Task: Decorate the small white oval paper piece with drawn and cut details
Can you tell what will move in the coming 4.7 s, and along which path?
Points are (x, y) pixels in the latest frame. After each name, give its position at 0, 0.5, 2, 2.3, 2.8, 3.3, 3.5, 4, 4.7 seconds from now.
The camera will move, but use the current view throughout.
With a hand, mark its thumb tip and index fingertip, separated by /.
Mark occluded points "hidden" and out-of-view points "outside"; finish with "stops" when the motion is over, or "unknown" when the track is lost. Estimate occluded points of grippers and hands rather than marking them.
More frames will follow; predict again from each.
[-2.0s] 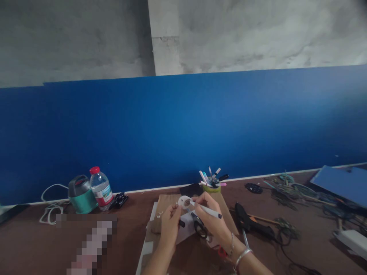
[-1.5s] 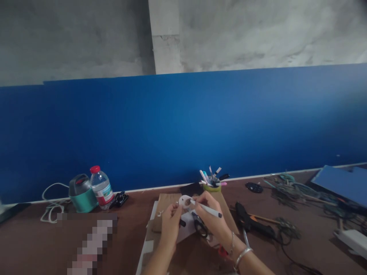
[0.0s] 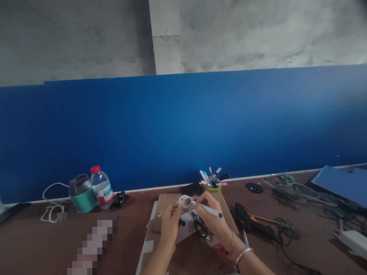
white marker with black end: (208, 209) (208, 208) (207, 209) (208, 208) (209, 208) (210, 203) (208, 203) (207, 208) (198, 220)
left hand: (183, 204)/(182, 210) (183, 203)/(183, 209) (182, 203)/(182, 210) (183, 204)/(183, 209) (182, 203)/(182, 207) (181, 203)/(181, 209) (184, 204)/(183, 209) (176, 200)/(178, 206) (188, 205)/(189, 208)
right hand: (197, 204)/(200, 207) (198, 204)/(200, 207) (198, 205)/(201, 208) (198, 204)/(202, 207) (198, 204)/(202, 207) (201, 197)/(200, 193) (197, 200)/(197, 193) (198, 203)/(198, 194) (193, 211)/(185, 204)

